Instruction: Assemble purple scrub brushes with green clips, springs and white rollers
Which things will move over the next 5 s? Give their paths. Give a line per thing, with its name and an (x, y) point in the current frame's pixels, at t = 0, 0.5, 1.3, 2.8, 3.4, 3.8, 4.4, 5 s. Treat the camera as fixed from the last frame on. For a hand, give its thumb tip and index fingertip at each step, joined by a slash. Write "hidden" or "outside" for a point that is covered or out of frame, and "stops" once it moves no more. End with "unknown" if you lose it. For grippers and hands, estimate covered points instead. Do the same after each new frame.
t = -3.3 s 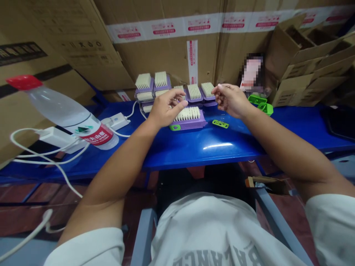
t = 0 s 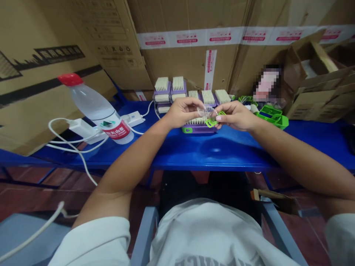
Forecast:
green plastic end clip: (211, 121) (251, 126) (246, 118) (244, 122) (241, 122) (240, 122) stops
metal coil spring: (206, 112) (231, 121) (229, 117) (227, 120) stops
left hand: (207, 114)/(202, 109) (194, 129)/(197, 110) (188, 132)/(192, 116) (182, 131)/(184, 116) (183, 132)/(187, 117) stops
right hand: (214, 121)/(211, 117) (245, 124)/(245, 124) (241, 128)/(240, 123) (241, 130)/(245, 125) (240, 130)/(240, 125) (239, 131)/(239, 126) stops

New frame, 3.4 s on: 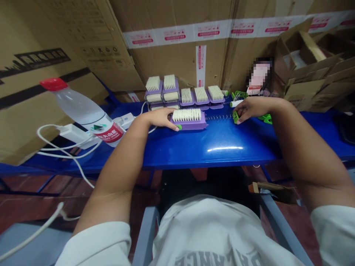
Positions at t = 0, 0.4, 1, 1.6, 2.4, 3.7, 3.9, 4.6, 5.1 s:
right hand: (235, 125)/(235, 120) (234, 126)/(233, 121) (232, 126)/(232, 121) (231, 126)/(232, 120) (231, 126)/(231, 121) (229, 126)/(229, 121) stops

